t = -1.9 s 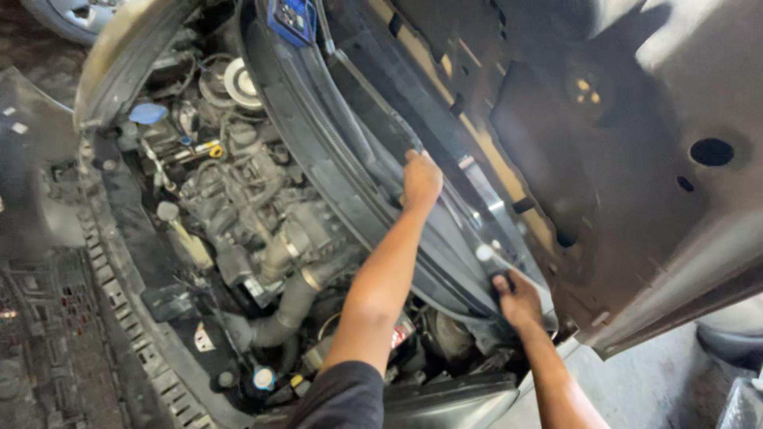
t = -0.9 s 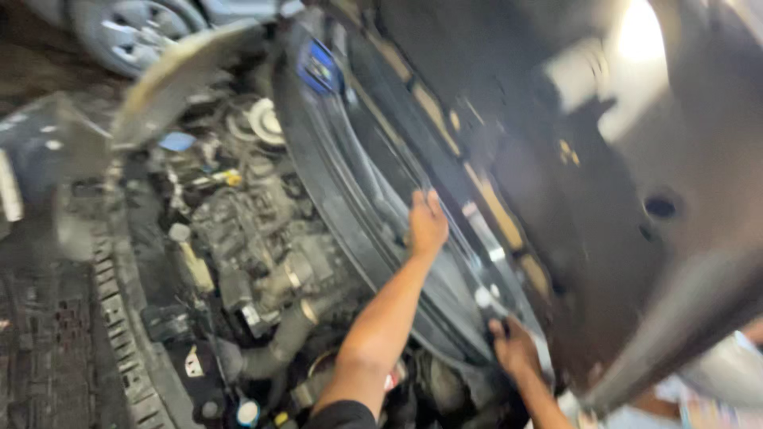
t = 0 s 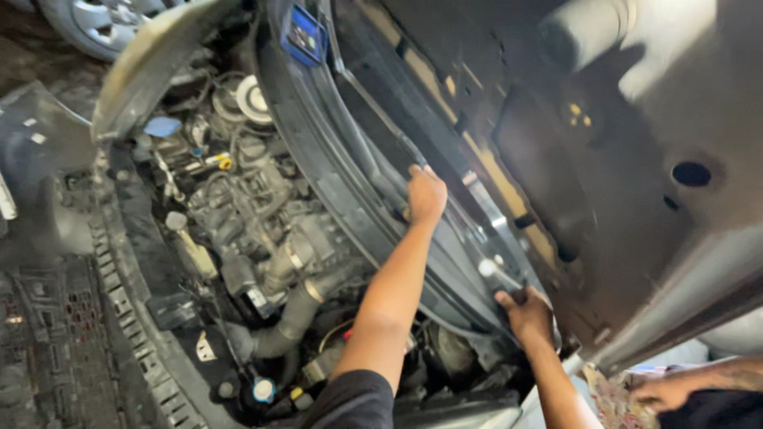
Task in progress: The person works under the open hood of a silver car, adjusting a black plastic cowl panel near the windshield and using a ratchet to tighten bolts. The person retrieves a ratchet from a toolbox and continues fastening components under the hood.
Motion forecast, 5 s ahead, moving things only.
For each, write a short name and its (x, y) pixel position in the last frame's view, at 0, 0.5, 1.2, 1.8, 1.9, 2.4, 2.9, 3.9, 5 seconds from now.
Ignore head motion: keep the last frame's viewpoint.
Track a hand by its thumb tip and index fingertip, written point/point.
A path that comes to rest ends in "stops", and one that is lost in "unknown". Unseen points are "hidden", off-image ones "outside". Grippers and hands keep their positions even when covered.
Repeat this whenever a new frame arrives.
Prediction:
left hand: (428, 165)/(423, 172) (435, 168)/(428, 172) (432, 174)/(426, 178) (444, 187)/(426, 171) (457, 224)/(446, 207) (435, 396)/(434, 386) outside outside outside
right hand: (499, 298)/(519, 302) (543, 289)/(544, 282) (504, 273)/(509, 263) (469, 369)/(477, 344) (460, 388)/(468, 363) (455, 403)/(460, 400) (437, 378)/(447, 376) outside outside

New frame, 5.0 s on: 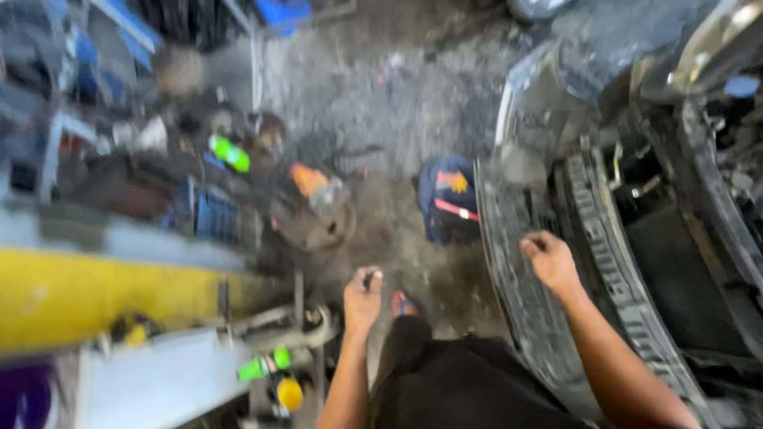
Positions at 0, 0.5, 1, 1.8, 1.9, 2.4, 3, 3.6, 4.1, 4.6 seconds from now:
left hand: (376, 270)/(376, 267) (407, 63)/(411, 63) (455, 7)/(458, 11) outside outside outside/(641, 1) (711, 56)/(710, 62) outside outside outside
right hand: (522, 236)/(523, 233) (470, 134)/(472, 137) (498, 57)/(499, 61) (539, 60)/(533, 65) (559, 51)/(554, 57) (740, 71)/(743, 82) (760, 128)/outside outside outside (687, 220)/(704, 223)

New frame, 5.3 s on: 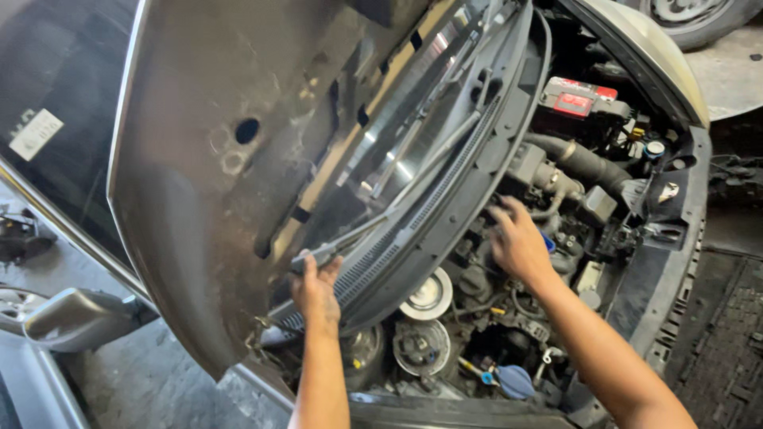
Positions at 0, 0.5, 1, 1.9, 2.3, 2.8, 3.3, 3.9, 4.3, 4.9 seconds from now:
black windshield wiper arm: (403, 199) (389, 217) (394, 208) (385, 207) (396, 204) (397, 207) (389, 211) (373, 203) stops
left hand: (307, 256)/(308, 250) (298, 281)/(307, 277) (295, 277)/(295, 276) (290, 279)/(295, 279) (286, 293)/(288, 294) (278, 284)/(279, 279) (280, 291)/(285, 285) (274, 294)/(270, 286) (277, 295)/(278, 288) (280, 298)/(295, 303)
right hand: (493, 236)/(493, 211) (431, 178)/(421, 170) (439, 194)/(429, 186) (423, 178)/(410, 178) (430, 145)/(440, 125) (434, 152)/(451, 137) (420, 164)/(439, 170) (395, 143)/(413, 144) (395, 143)/(411, 143) (397, 141)/(403, 129)

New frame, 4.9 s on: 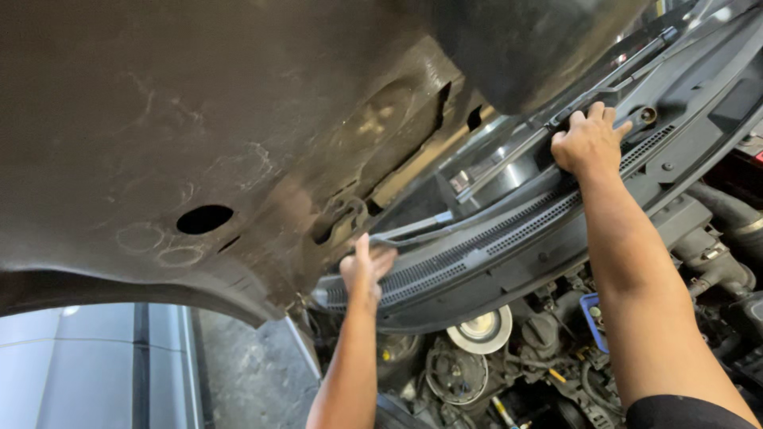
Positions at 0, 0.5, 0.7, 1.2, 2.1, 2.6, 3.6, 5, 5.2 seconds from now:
black windshield wiper arm: (507, 200) (513, 239) (516, 242) (547, 220) (556, 210) (580, 202) (572, 201) stops
left hand: (364, 238)/(375, 248) (414, 261)/(410, 242) (403, 255)/(405, 241) (425, 231)/(429, 219) (428, 224)/(433, 210) (433, 233)/(436, 221) stops
right hand: (559, 134)/(573, 122) (591, 177)/(605, 168) (591, 175)/(607, 170) (720, 286)/(732, 279) (720, 284)/(730, 287) (731, 134)/(721, 126) (731, 132)/(730, 134) (731, 144)/(735, 145) (733, 140)/(737, 143)

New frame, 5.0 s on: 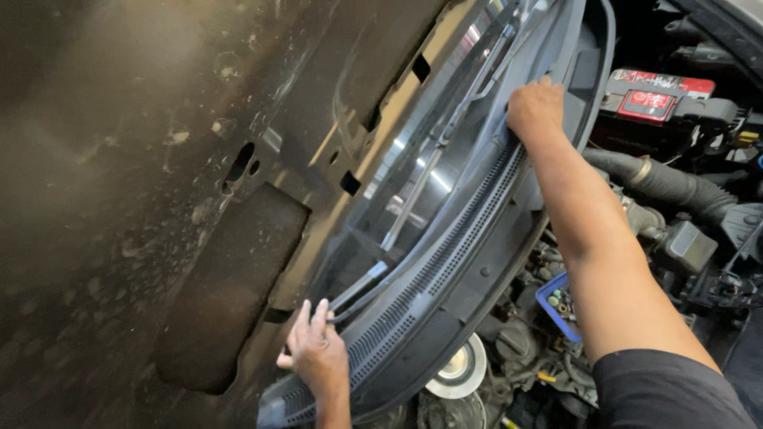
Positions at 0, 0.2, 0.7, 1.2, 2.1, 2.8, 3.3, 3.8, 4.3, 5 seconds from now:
black windshield wiper arm: (432, 229) (430, 228) (428, 226) (432, 224) (436, 226) (448, 237) (456, 321) stops
left hand: (329, 319)/(325, 303) (329, 320)/(325, 304) (328, 321)/(323, 304) (330, 319)/(326, 301) (332, 317)/(326, 302) (329, 312)/(314, 297) (391, 325)/(369, 306) (406, 340)/(387, 319) (400, 336)/(381, 315) (404, 336)/(385, 312)
right hand: (520, 102)/(523, 101) (519, 98)/(523, 98) (514, 93)/(518, 93) (515, 87)/(519, 82) (530, 86)/(537, 85) (550, 137)/(555, 118) (582, 298)/(574, 287) (577, 302)/(575, 293) (563, 284)/(561, 281) (563, 287)/(557, 278)

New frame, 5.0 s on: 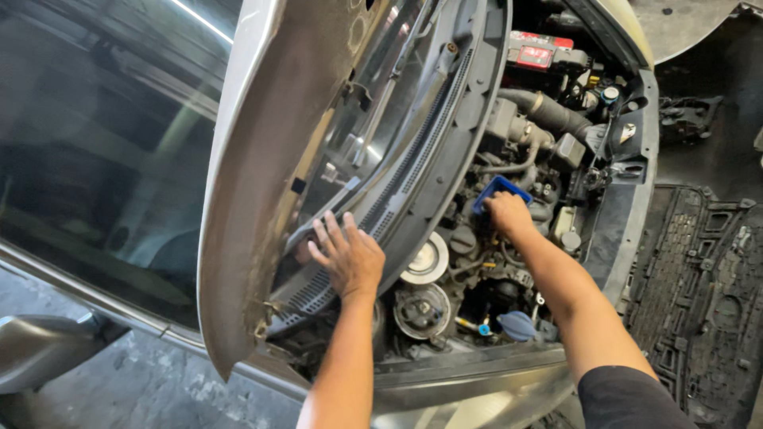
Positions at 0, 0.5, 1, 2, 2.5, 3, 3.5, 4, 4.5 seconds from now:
small metal nut: hidden hidden hidden (522, 278) outside outside outside (751, 407) (735, 190)
left hand: (363, 233)/(345, 213) (366, 229)/(348, 210) (368, 229)/(349, 209) (351, 217)/(333, 203) (343, 230)/(317, 214) (460, 401)/(452, 381) outside/(599, 409) (638, 327)/(627, 315) (707, 147)/(696, 140)
right hand: (493, 210)/(488, 205) (497, 215)/(484, 203) (494, 210)/(494, 195) (535, 285)/(523, 272) outside outside outside outside/(750, 397) (744, 185)/(730, 189)

